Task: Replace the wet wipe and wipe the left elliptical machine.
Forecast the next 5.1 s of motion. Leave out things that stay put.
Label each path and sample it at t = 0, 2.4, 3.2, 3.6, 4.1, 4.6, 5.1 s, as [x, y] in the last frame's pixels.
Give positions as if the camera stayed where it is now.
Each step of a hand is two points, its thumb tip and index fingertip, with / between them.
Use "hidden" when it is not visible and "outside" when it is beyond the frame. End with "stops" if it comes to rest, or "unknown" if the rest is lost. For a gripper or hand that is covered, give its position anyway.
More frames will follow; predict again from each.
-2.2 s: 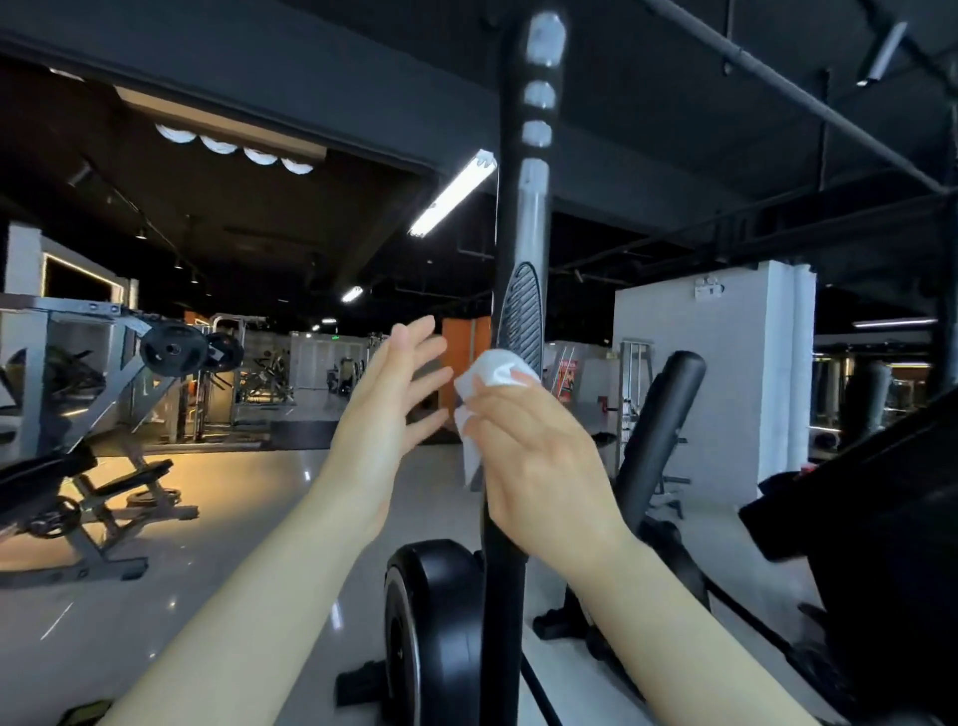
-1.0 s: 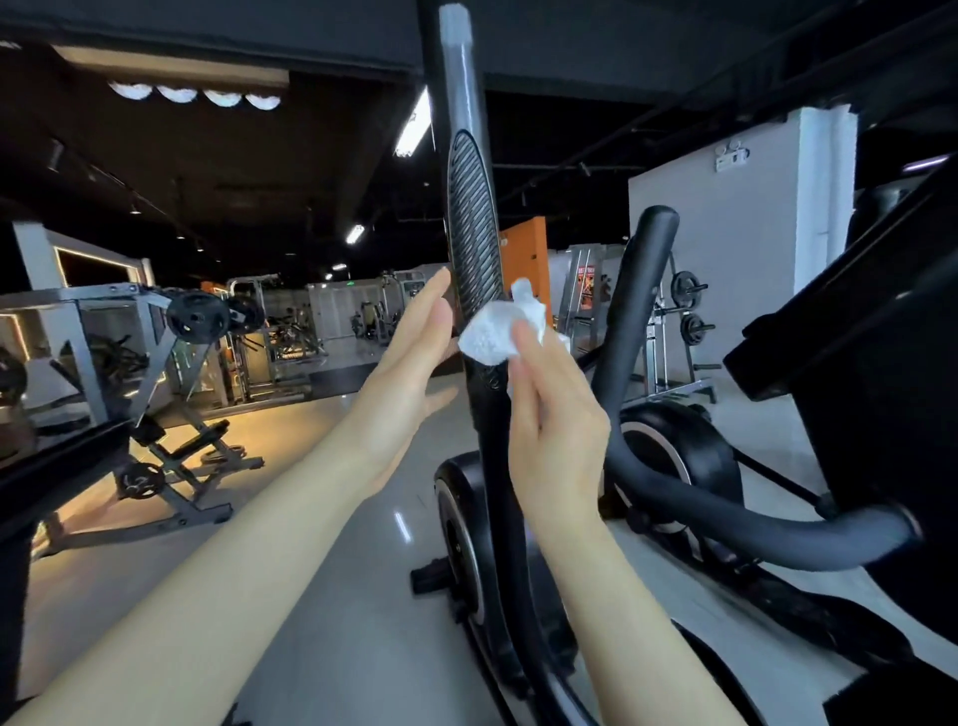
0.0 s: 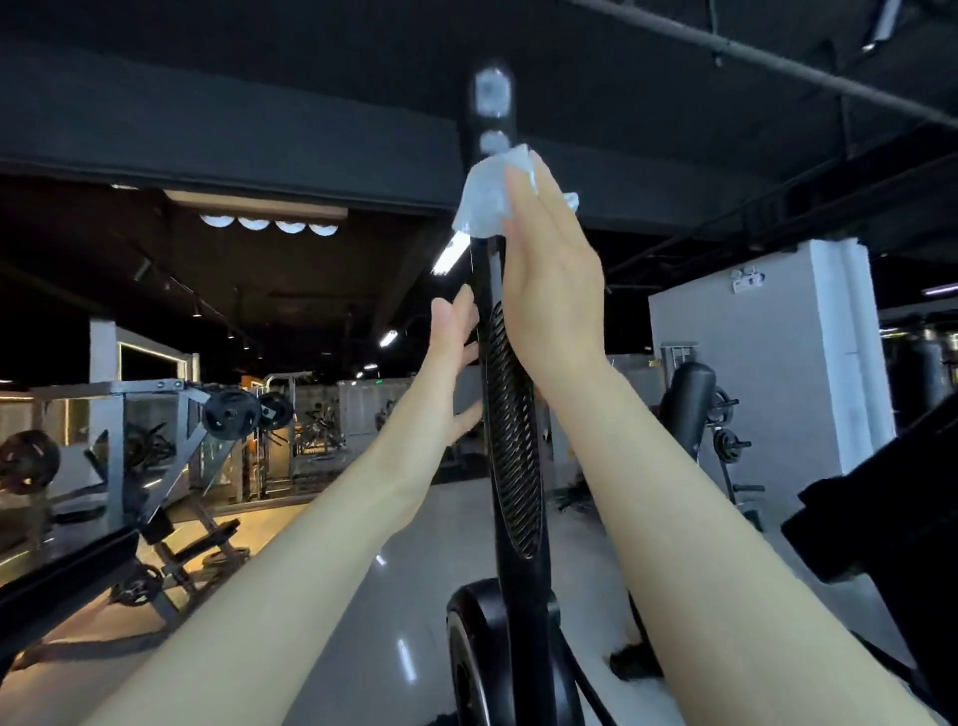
white wet wipe: [497, 192] [549, 703] [530, 656] [556, 712] [558, 674] outside outside
left hand: [448, 307]/[477, 276] outside/[514, 557] [453, 694]/[470, 602] [514, 706]/[528, 621] [514, 715]/[516, 624] outside outside
right hand: [533, 230]/[513, 157] outside/[549, 683] [554, 711]/[527, 661] outside outside/[540, 657] outside outside

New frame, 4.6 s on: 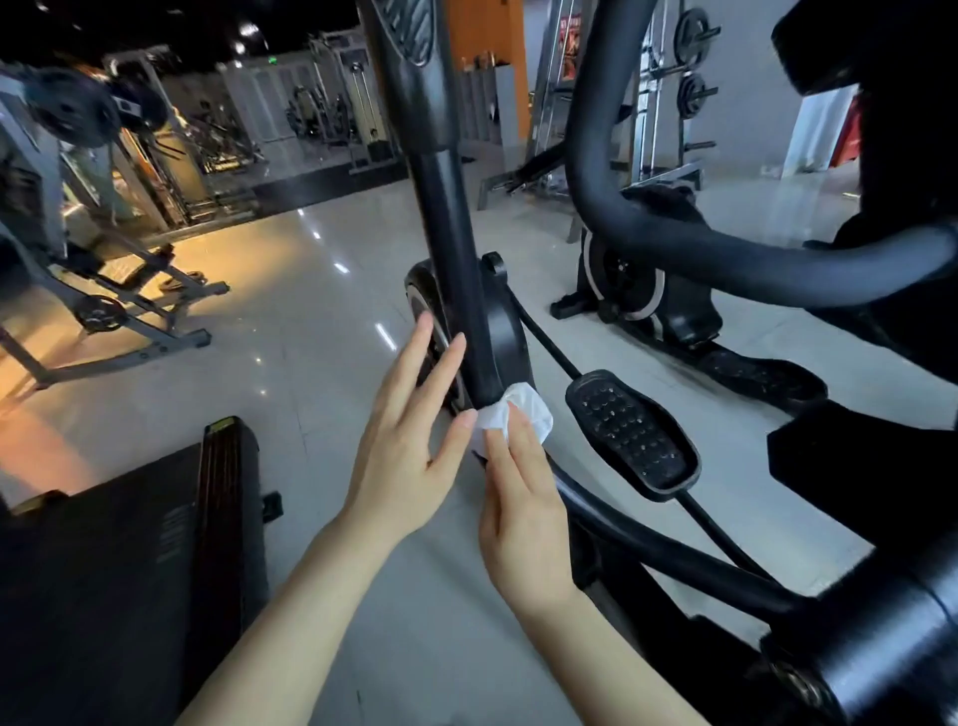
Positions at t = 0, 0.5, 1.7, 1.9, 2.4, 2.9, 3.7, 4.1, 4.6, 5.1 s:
white wet wipe: [513, 416] [499, 382] [937, 611] [855, 655] [663, 521] [635, 543] [529, 458] [450, 225] [453, 239] [400, 127]
left hand: [467, 403]/[453, 332] [463, 487]/[459, 425] [628, 554]/[625, 503] [634, 560]/[625, 503] [601, 552]/[610, 498] [583, 549]/[590, 495] [497, 462]/[474, 397] [420, 345]/[394, 277] [417, 322]/[420, 262] [344, 272]/[323, 194]
right hand: [503, 466]/[479, 423] [499, 411]/[490, 367] [934, 671]/[895, 615] [853, 704]/[829, 664] [640, 586]/[640, 547] [671, 591]/[629, 548] [534, 492]/[528, 438] [463, 293]/[444, 213] [471, 294]/[437, 246] [436, 195]/[408, 171]

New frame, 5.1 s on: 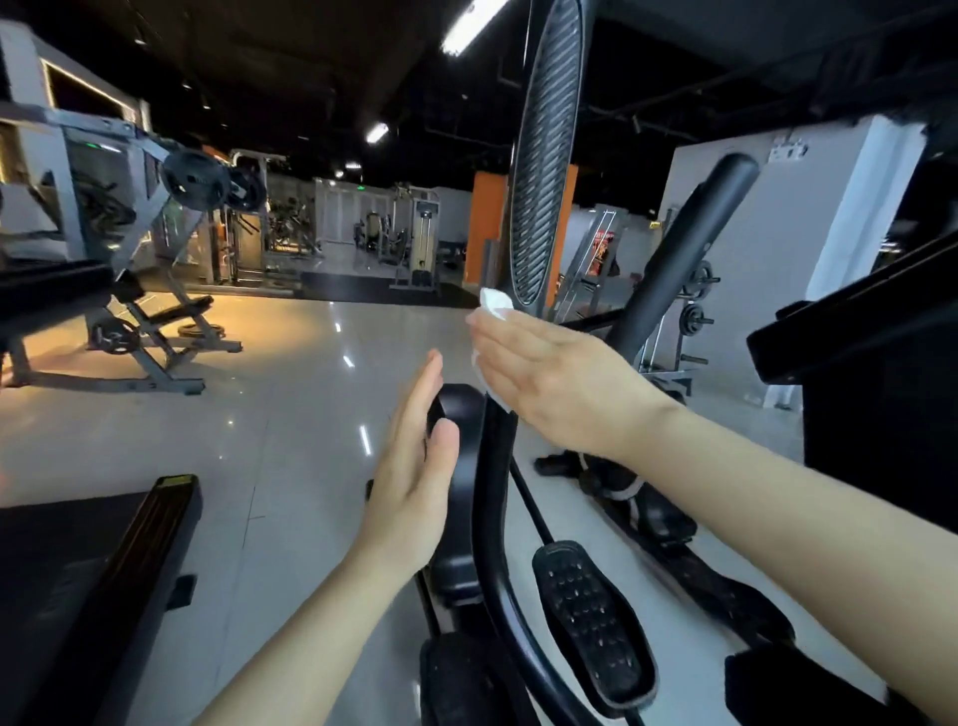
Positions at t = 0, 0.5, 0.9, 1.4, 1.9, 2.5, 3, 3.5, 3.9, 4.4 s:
white wet wipe: [494, 322] [510, 189] outside outside outside outside outside outside outside outside
left hand: [444, 415]/[437, 353] [479, 232]/[456, 168] [616, 3]/outside [601, 13]/outside outside outside outside outside [498, 37]/outside [495, 17]/outside
right hand: [506, 372]/[487, 347] [532, 170]/[517, 190] outside outside outside outside outside outside outside outside

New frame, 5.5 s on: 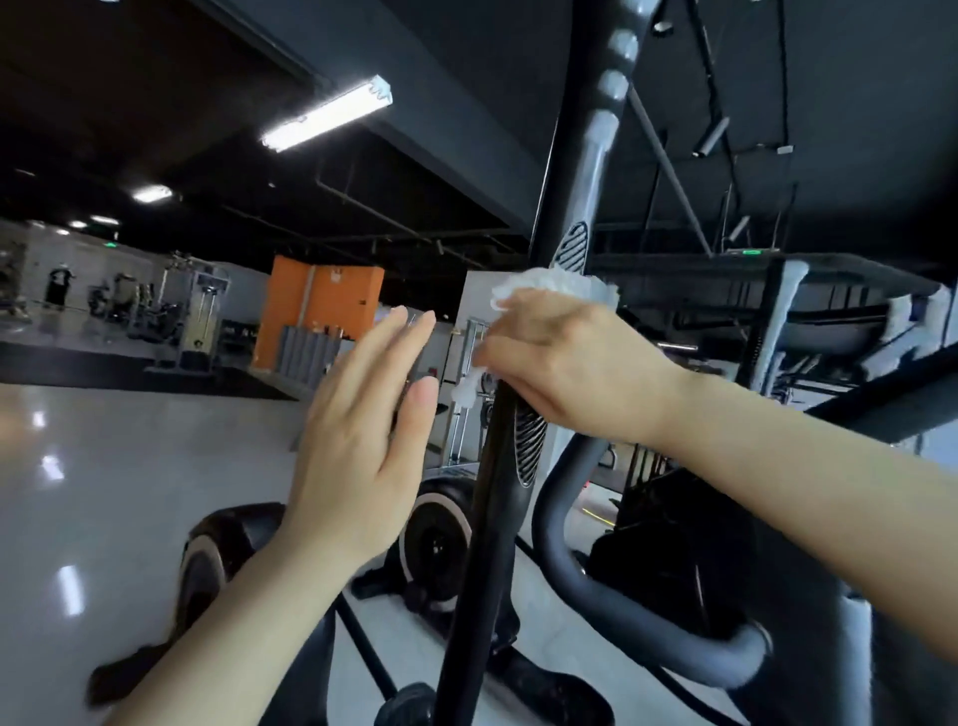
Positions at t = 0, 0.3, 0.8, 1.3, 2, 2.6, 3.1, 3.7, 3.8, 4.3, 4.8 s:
white wet wipe: [539, 295] [510, 440] [481, 442] [469, 623] outside outside outside outside outside outside outside
left hand: [422, 375]/[429, 310] [402, 472]/[414, 408] [365, 561]/[378, 488] [349, 662]/[364, 578] outside outside outside outside outside outside outside
right hand: [504, 353]/[498, 357] [472, 497]/[464, 501] [466, 502]/[446, 497] [446, 691]/[430, 676] outside outside outside outside outside outside outside

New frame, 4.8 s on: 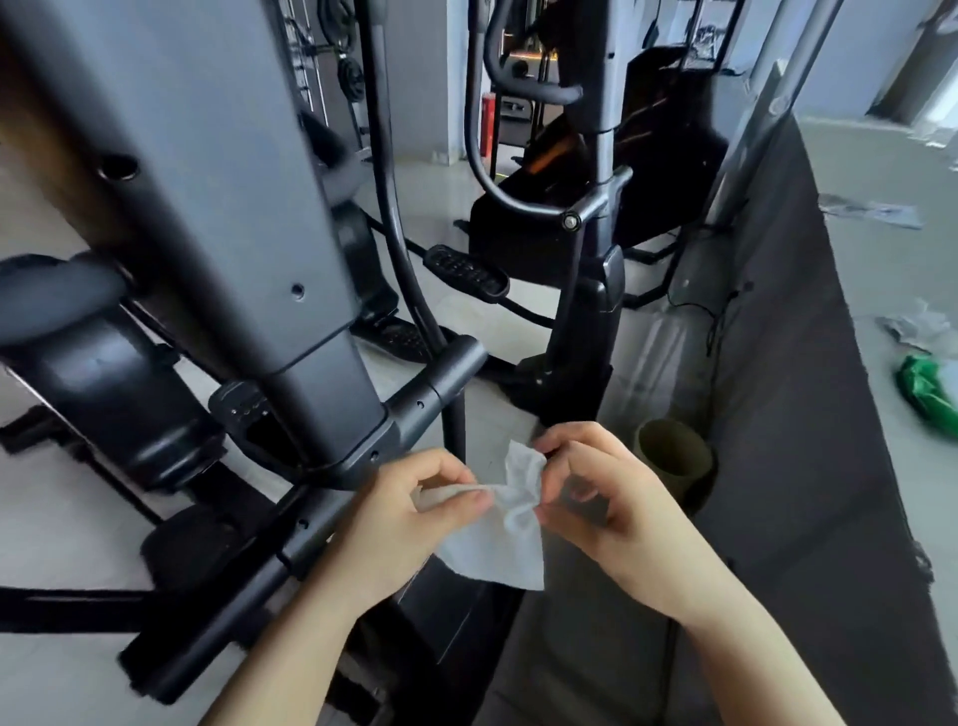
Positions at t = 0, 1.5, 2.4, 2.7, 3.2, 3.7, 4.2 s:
white wet wipe: [498, 527] [557, 122] [502, 89] outside outside [384, 190] [510, 150]
left hand: [503, 500]/[482, 498] [537, 103]/[543, 106] [494, 64]/[476, 48] [382, 93]/[346, 81] [357, 110]/[322, 93] [365, 120]/[340, 100] [513, 123]/[493, 116]
right hand: [535, 513]/[542, 507] [551, 89]/[564, 93] [515, 63]/[477, 76] outside [385, 4]/[358, 3] [412, 200]/[386, 204] [494, 130]/[480, 150]

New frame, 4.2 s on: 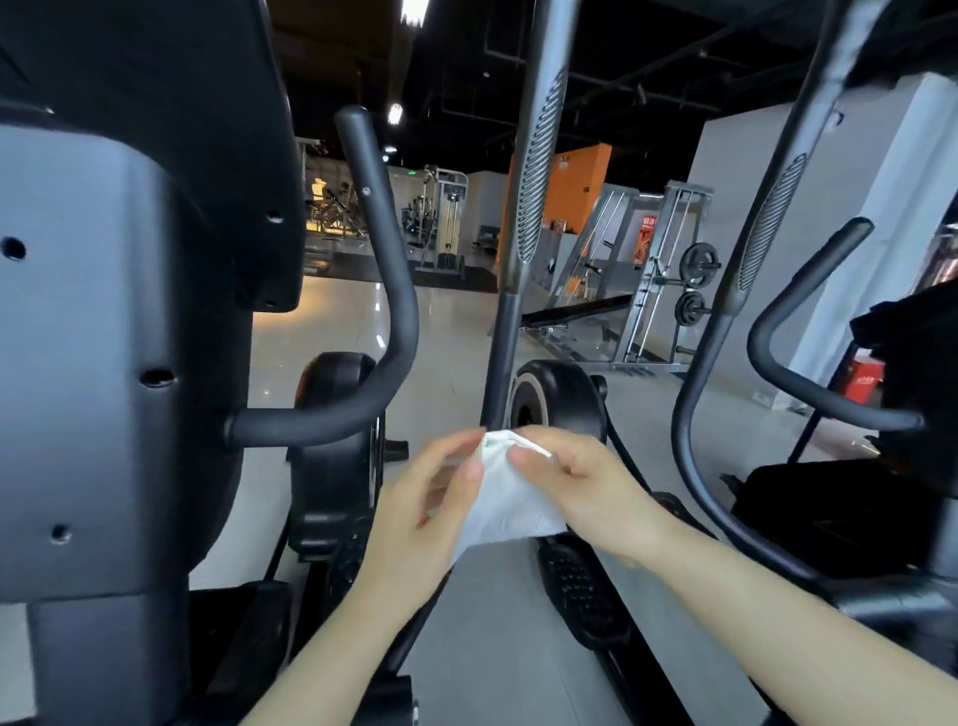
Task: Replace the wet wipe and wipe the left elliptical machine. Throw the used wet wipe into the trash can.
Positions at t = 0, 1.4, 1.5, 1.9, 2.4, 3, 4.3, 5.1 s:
white wet wipe: [506, 491] outside outside outside hidden hidden hidden hidden
left hand: [481, 464]/[495, 435] outside outside outside unknown
right hand: [509, 450]/[485, 464] outside outside outside unknown

